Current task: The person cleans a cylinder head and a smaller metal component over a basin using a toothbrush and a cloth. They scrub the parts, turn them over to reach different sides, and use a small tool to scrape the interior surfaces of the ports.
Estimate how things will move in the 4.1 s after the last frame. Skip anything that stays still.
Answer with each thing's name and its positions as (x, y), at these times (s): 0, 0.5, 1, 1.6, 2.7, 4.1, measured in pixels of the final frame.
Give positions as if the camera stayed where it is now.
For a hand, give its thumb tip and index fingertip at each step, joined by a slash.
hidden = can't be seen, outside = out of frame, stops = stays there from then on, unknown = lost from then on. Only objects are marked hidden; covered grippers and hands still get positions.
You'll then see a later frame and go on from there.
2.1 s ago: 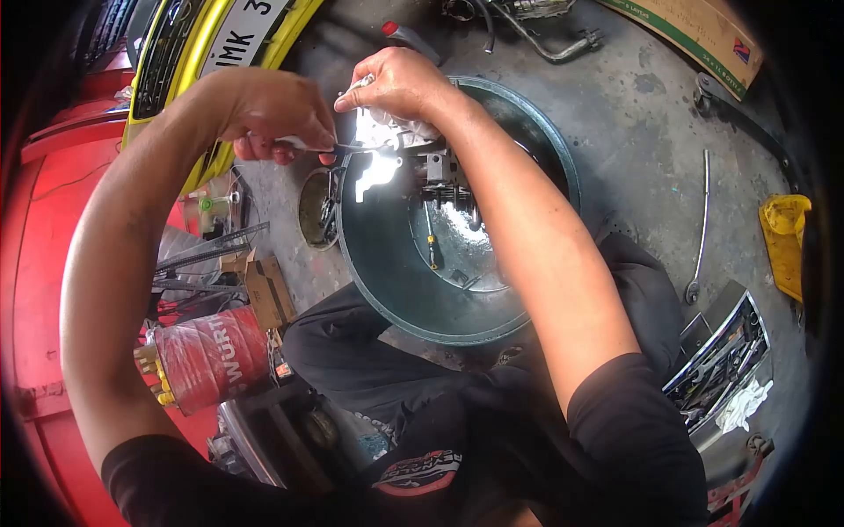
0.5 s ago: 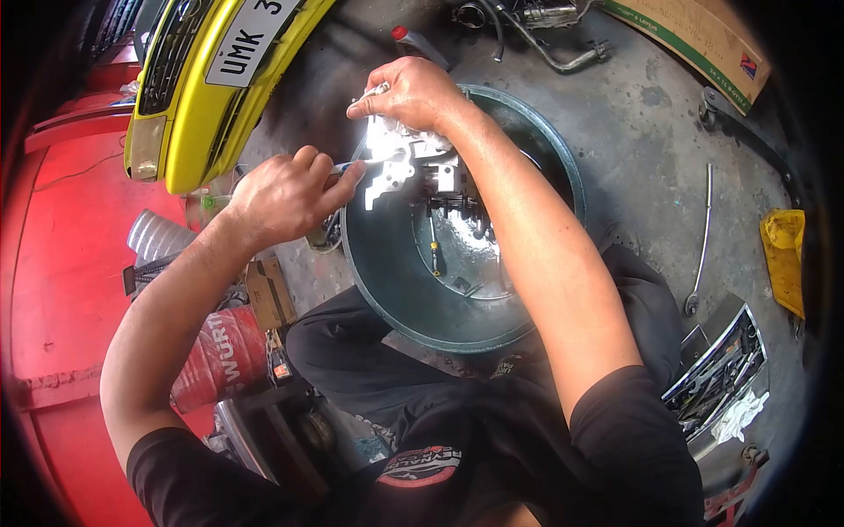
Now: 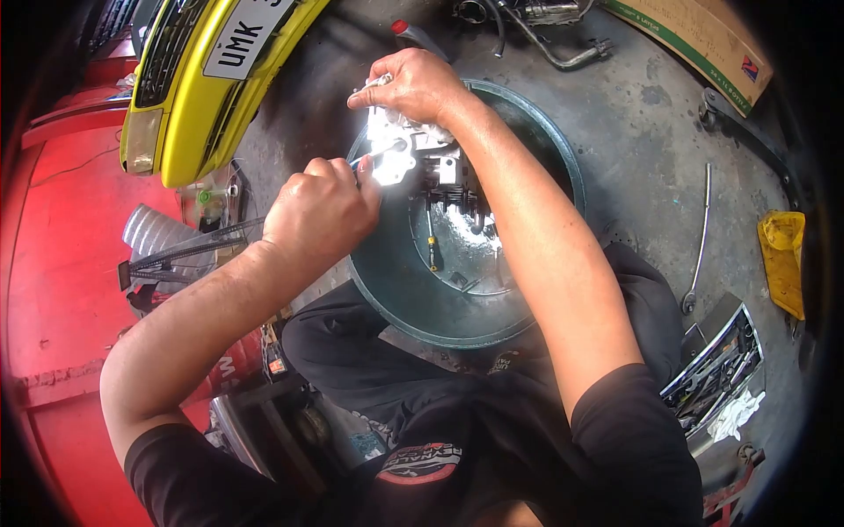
silver metal cylinder head: (419, 153) (422, 158) (422, 155) (484, 148) (413, 147) (412, 142)
white and blue toothbrush: (365, 159) (358, 151) (417, 272) (532, 187) (358, 154) (361, 189)
left hand: (339, 197)/(356, 163) (334, 151)/(337, 158) (411, 298)/(414, 272) (539, 203)/(536, 190) (342, 171)/(326, 168) (349, 219)/(349, 197)

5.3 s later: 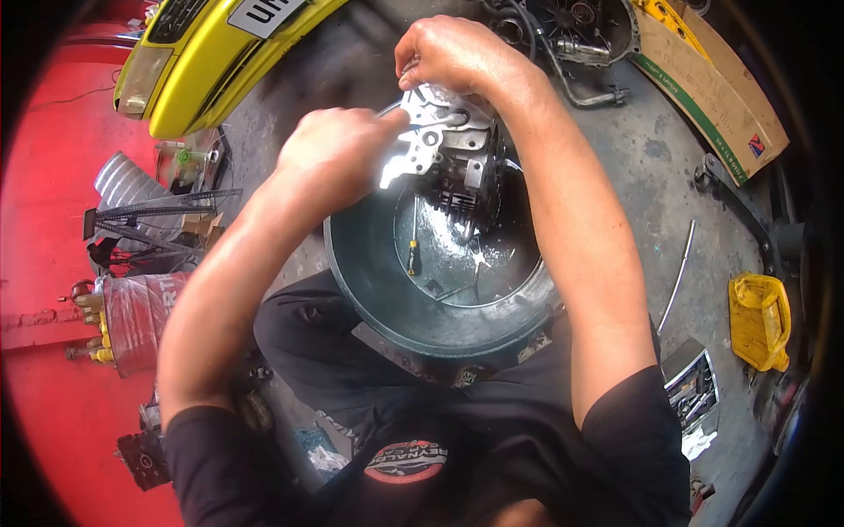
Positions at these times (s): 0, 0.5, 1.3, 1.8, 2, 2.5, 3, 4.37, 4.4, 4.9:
silver metal cylinder head: (451, 152) (454, 145) (445, 146) (452, 138) (457, 135) (445, 135) stops
white and blue toothbrush: (393, 111) (425, 129) (389, 133) (400, 102) (406, 106) (402, 95) (393, 111) (396, 118) (395, 126) (399, 153)
left hand: (389, 147)/(385, 135) (412, 142)/(403, 140) (378, 163)/(375, 157) (390, 142)/(387, 138) (392, 148)/(390, 140) (382, 128)/(387, 115) (370, 144)/(378, 127) (365, 167)/(359, 155) (364, 176)/(359, 166) (377, 181)/(373, 167)
right hand: (411, 84)/(411, 73) (415, 84)/(412, 72) (415, 88)/(414, 76) (427, 56)/(427, 44) (478, 44)/(494, 45) (457, 67)/(470, 70) (461, 66)/(468, 71) (465, 65)/(471, 67) stops

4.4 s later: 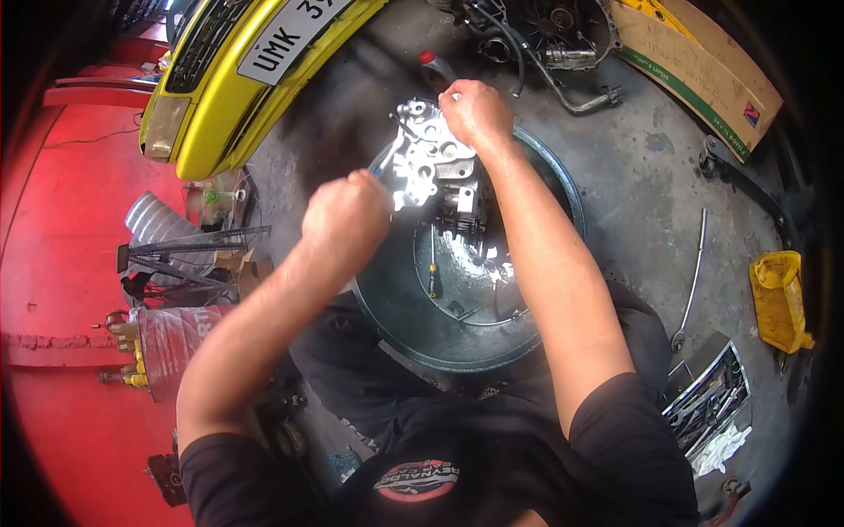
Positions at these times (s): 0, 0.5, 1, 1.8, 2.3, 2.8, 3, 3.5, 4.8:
silver metal cylinder head: (439, 165) (438, 165) (446, 168) (440, 194) (428, 193) (431, 194) (437, 192) (447, 204) (517, 199)
white and blue toothbrush: (384, 161) (390, 184) (413, 201) (437, 233) (434, 222) (442, 230) (450, 241) (437, 288) (442, 291)
left hand: (362, 207)/(357, 198) (373, 210)/(368, 198) (396, 245)/(391, 218) (424, 283)/(411, 241) (430, 244)/(426, 254) (440, 254)/(437, 261) (446, 266)/(444, 271) (432, 307)/(439, 311) (447, 310)/(444, 298)
right hand: (443, 94)/(451, 94) (448, 94)/(451, 95) (445, 95)/(453, 94) (374, 120)/(383, 111) (365, 115)/(375, 110) (367, 114)/(376, 110) (371, 119)/(378, 107) (388, 111)/(400, 107) (543, 96)/(575, 106)

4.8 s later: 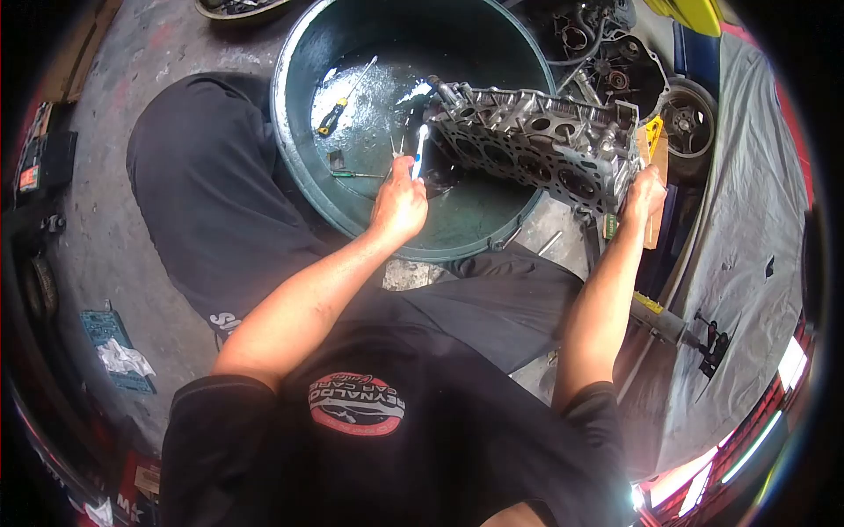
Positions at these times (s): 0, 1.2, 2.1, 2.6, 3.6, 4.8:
silver metal cylinder head: (538, 145) (530, 98) (533, 93) (530, 92) (533, 95) (521, 97)
white and blue toothbrush: (419, 155) (468, 100) (481, 88) (404, 58) (473, 98) (467, 71)
left hand: (414, 179)/(410, 162) (472, 122)/(469, 115) (480, 113)/(474, 99) (403, 77)/(401, 67) (481, 131)/(472, 117) (472, 111)/(467, 99)
right hand: (653, 166)/(642, 174) (634, 86)/(637, 103) (631, 78)/(632, 95) (629, 76)/(632, 94) (622, 93)/(623, 105) (626, 80)/(631, 95)

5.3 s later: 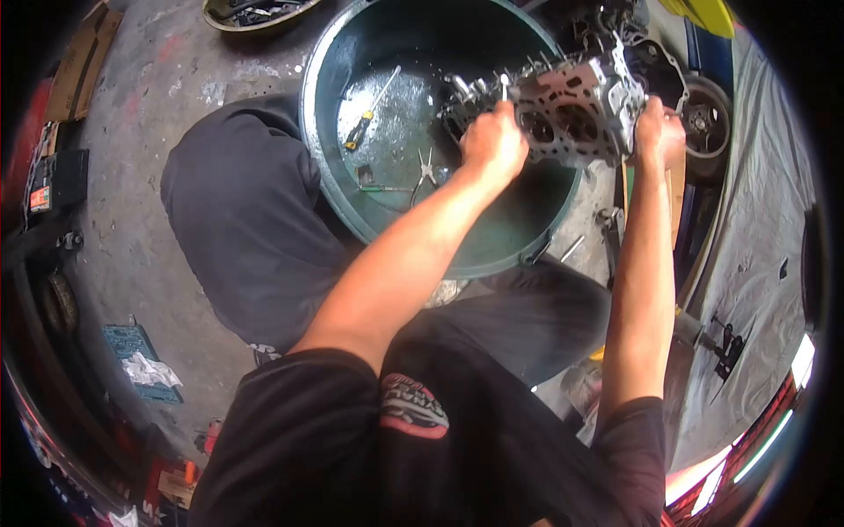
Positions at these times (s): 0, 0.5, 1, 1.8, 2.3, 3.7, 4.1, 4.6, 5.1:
silver metal cylinder head: (551, 112) (554, 114) (557, 110) (545, 109) (548, 112) (558, 125) stops
white and blue toothbrush: (504, 92) (493, 107) (483, 98) (525, 102) (528, 112) (499, 127) (460, 133) (485, 131) (516, 135)
left hand: (509, 132)/(503, 117) (482, 126)/(485, 113) (489, 125)/(484, 111) (543, 132)/(536, 132) (543, 143)/(535, 134) (511, 139)/(508, 142) (479, 133)/(484, 138) (502, 135)/(508, 141) (536, 149)/(540, 151)
right hand: (656, 98)/(658, 111) (653, 99)/(657, 115) (656, 101)/(657, 115) (657, 99)/(659, 112) (656, 96)/(661, 111) (669, 103)/(673, 120) (673, 108)/(675, 122) (665, 100)/(666, 114) (670, 104)/(671, 119)

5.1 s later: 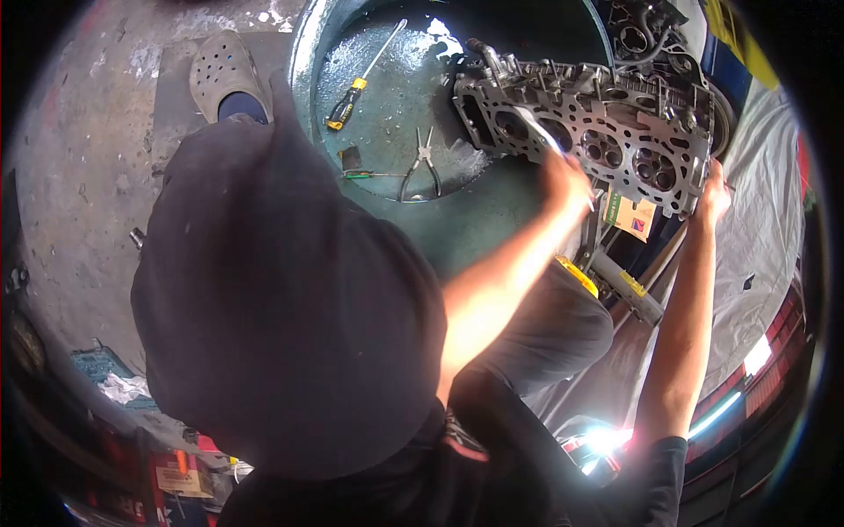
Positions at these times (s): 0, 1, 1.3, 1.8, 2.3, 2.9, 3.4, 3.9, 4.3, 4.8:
white and blue toothbrush: (545, 136) (526, 169) (526, 158) (534, 156) (490, 149) (511, 130) (533, 156) (541, 126) (539, 110) (436, 71)
left hand: (564, 157)/(569, 162) (539, 178)/(540, 184) (538, 178)/(535, 183) (541, 169)/(540, 182) (486, 173)/(480, 173) (524, 138)/(539, 150) (540, 173)/(542, 184) (554, 142)/(558, 155) (548, 130)/(546, 142) (450, 91)/(448, 101)

